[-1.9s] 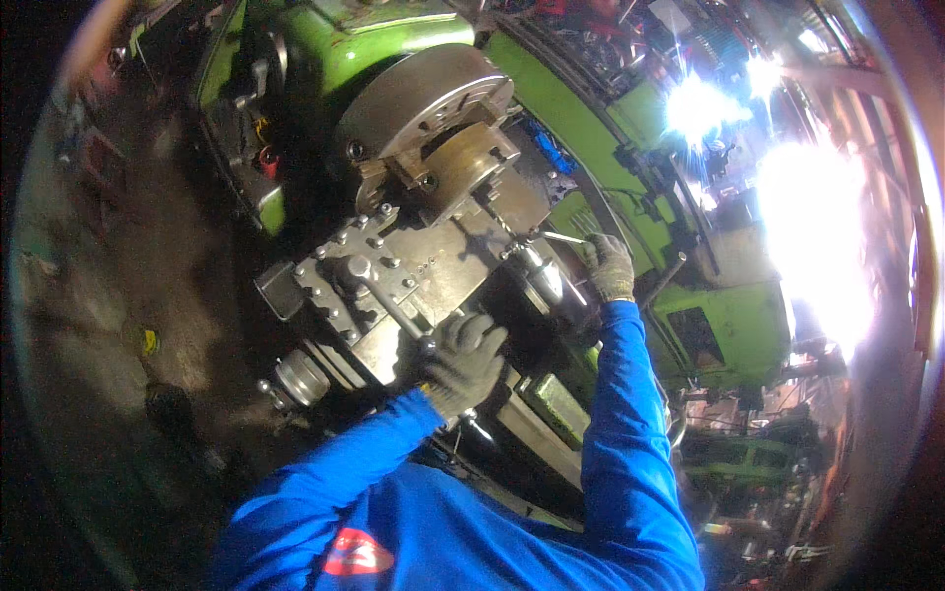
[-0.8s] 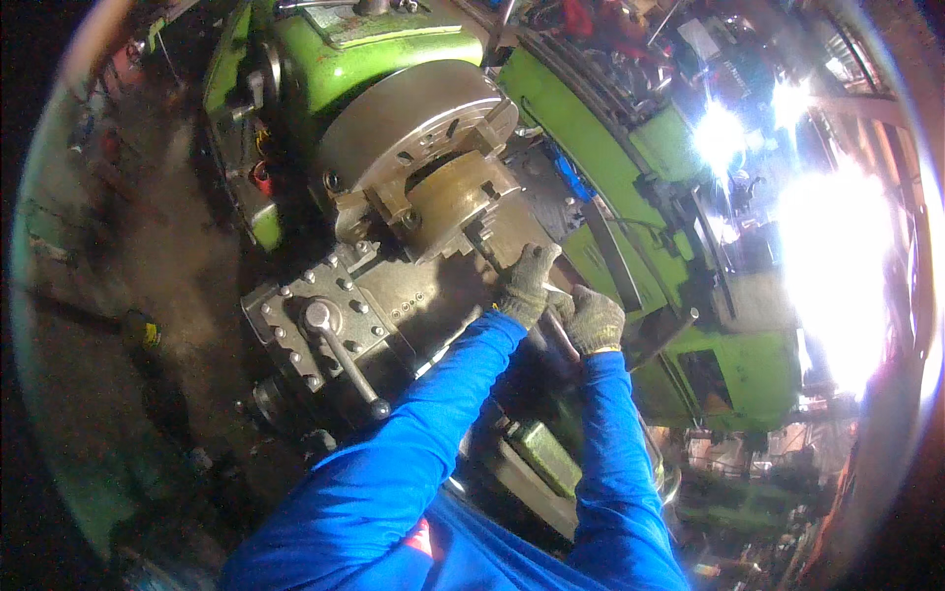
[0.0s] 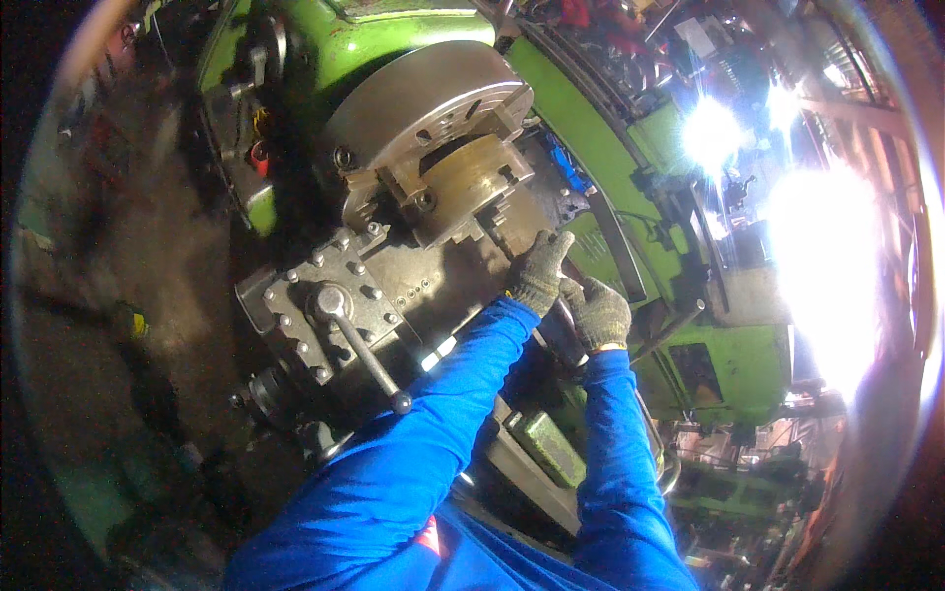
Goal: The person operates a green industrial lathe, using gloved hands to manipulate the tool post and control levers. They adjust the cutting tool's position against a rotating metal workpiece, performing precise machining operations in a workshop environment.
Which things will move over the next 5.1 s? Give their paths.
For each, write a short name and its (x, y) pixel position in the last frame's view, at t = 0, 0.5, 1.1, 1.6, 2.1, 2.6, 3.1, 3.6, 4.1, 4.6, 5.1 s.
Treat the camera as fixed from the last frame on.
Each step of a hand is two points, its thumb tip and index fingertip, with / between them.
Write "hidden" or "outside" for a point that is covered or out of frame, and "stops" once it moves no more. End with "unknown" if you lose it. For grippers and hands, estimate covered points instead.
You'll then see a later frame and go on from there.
L-shaped steel hex key: (569, 279) (576, 279) (587, 285) (544, 313) (494, 344) (438, 376) (414, 286) (422, 266) stops
left hand: (573, 279)/(568, 237) (567, 261)/(579, 244) (584, 267)/(585, 254) (573, 263)/(581, 244) (448, 377)/(449, 350) (411, 383)/(407, 362) (369, 379)/(370, 359) (363, 387)/(371, 365) (357, 383)/(372, 360) (356, 390)/(363, 362) (371, 380)/(378, 354)
right hand: (562, 286)/(582, 288) (569, 288)/(588, 284) (577, 286)/(597, 291) (577, 280)/(593, 292) (549, 261)/(554, 255) (481, 305)/(476, 307) (446, 273)/(444, 276) (448, 261)/(449, 262) (440, 263)/(438, 267) (436, 265)/(443, 255) (425, 265)/(423, 260)

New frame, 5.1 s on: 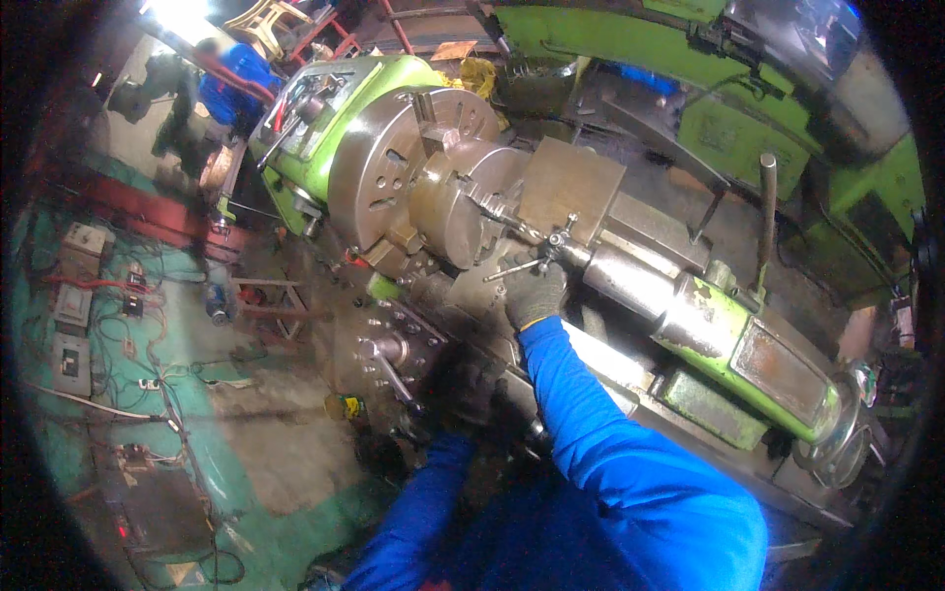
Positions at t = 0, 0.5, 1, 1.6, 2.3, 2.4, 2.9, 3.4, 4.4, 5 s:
L-shaped steel hex key: (517, 269) (518, 269) (521, 279) (523, 285) (528, 292) (530, 291) (530, 293) (539, 302) (546, 295) (547, 269)
right hand: (518, 268)/(519, 264) (514, 260)/(514, 265) (546, 257)/(532, 258) (539, 265)/(538, 262) (553, 259)/(542, 265) (552, 260)/(541, 266) (548, 257)/(543, 271) (549, 263)/(539, 271) (556, 266)/(550, 274) (555, 256)/(544, 261)

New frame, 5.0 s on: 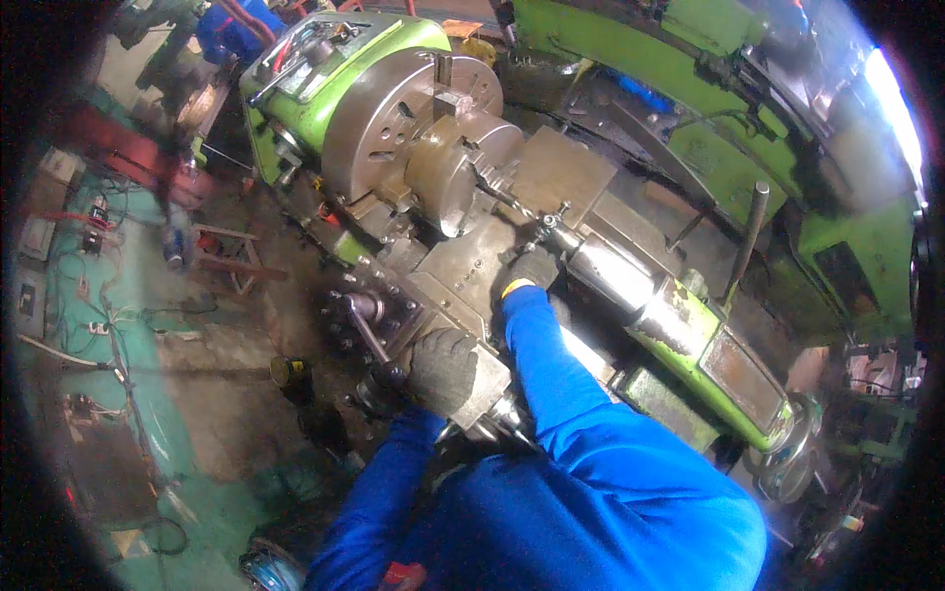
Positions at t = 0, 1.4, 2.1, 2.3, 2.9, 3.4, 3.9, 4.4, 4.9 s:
L-shaped steel hex key: (523, 251) (560, 261) (560, 249) (566, 253) (559, 245) (543, 255) (546, 256) (549, 266) (547, 272)
left hand: (473, 355)/(476, 339) (560, 262)/(567, 266) (555, 253)/(560, 262) (562, 256)/(565, 266) (566, 243)/(572, 250) (548, 240)/(559, 244) (543, 241)/(556, 249) (547, 260)/(543, 254) (547, 252)/(545, 258)
right hand: (532, 240)/(521, 243) (563, 307)/(567, 293) (572, 299)/(585, 297) (566, 298)/(577, 290) (540, 287)/(560, 278) (540, 286)/(556, 286) (538, 286)/(553, 291) (536, 287)/(546, 291) (536, 288)/(542, 287)

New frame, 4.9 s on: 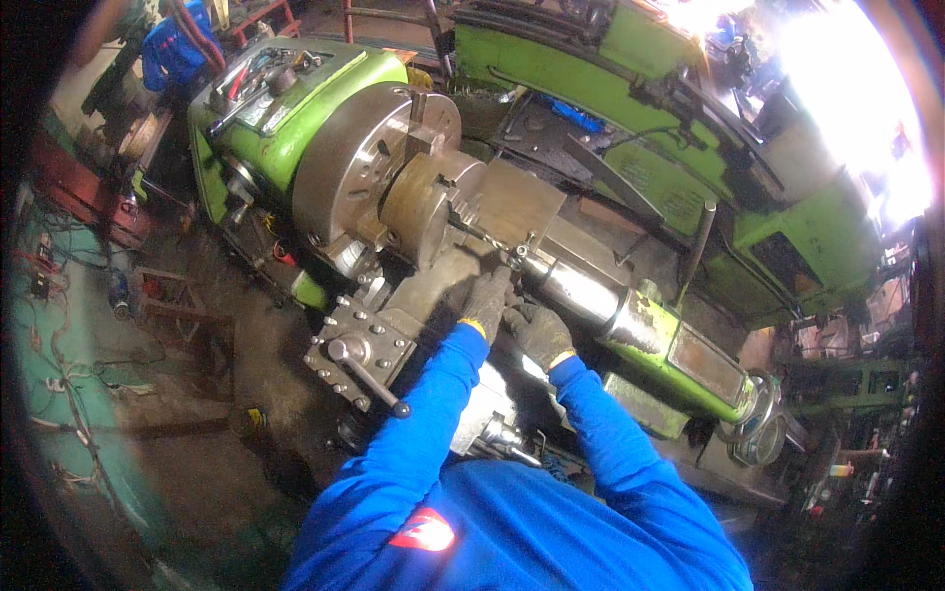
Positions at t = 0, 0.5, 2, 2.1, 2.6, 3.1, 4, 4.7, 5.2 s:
L-shaped steel hex key: (512, 297) hidden (543, 238) (543, 237) (544, 235) stops
left hand: (509, 278)/(507, 284) (507, 289)/(501, 289) (458, 390)/(453, 376) stops
right hand: (507, 313)/(509, 311) (502, 312)/(505, 307) (541, 231)/(539, 232) (539, 231)/(539, 231) (542, 229)/(543, 230) (542, 226)/(538, 228) (545, 227)/(544, 228) (555, 238)/(543, 232) (553, 235)/(547, 230)

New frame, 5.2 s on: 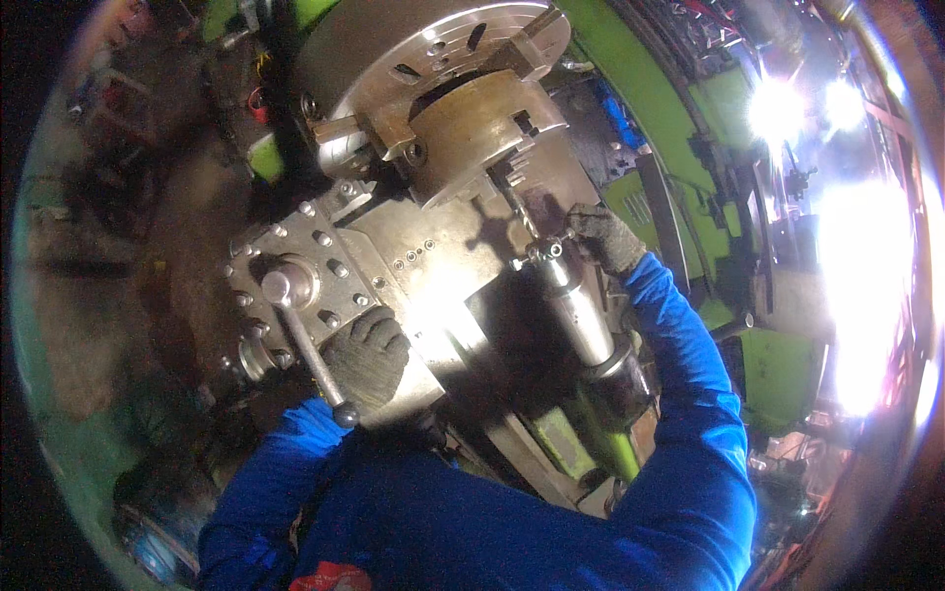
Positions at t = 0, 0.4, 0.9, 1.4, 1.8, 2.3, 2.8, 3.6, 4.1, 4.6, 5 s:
L-shaped steel hex key: (571, 232) (571, 230) (569, 238) (578, 224) (587, 245) (588, 252) (590, 261) (601, 263) (603, 260) (585, 225) (575, 211)
left hand: (402, 357)/(402, 343) (401, 356)/(402, 343) (404, 358)/(401, 345) (488, 369)/(492, 354) (581, 235)/(582, 221) (574, 249)/(566, 235) (583, 249)/(582, 248) (590, 252)/(591, 252) (589, 252)/(590, 244) (639, 216)/(629, 213) (505, 339)/(503, 333)
right hand: (575, 236)/(570, 226) (579, 235)/(564, 227) (574, 230)/(562, 221) (600, 259)/(589, 255) (596, 269)/(590, 258) (588, 260)/(578, 268) (591, 277)/(588, 275) (600, 287)/(596, 280) (602, 269)/(605, 282) (592, 253)/(590, 260) (590, 233)/(595, 247)

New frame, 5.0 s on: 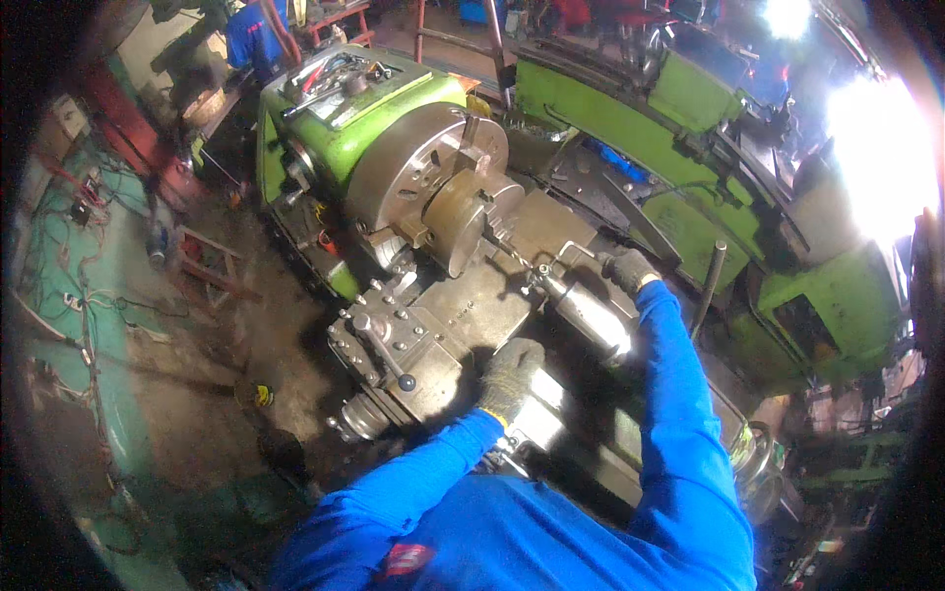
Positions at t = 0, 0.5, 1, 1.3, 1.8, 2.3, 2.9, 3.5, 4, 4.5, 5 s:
L-shaped steel hex key: (580, 248) (621, 231) (525, 329) (526, 335) (526, 331) (533, 334) (522, 327) (521, 323) (519, 320) (500, 318) (468, 323)
left hand: (538, 351)/(539, 350) (515, 360)/(515, 359) (521, 304)/(525, 304) (517, 306)/(522, 310) (521, 312)/(526, 311) (522, 306)/(525, 312) (521, 308)/(524, 304) (520, 294)/(526, 298) (521, 299)/(526, 299) (474, 358)/(468, 343) (477, 381)/(469, 364)
right hand: (597, 259)/(610, 270) (625, 253)/(630, 249) (545, 353)/(544, 337) (538, 353)/(539, 338) (539, 351)/(543, 339) (547, 353)/(553, 347) (528, 334)/(532, 339) (517, 328)/(522, 332) (515, 330)/(516, 326) (513, 337)/(512, 336) (483, 345)/(481, 336)

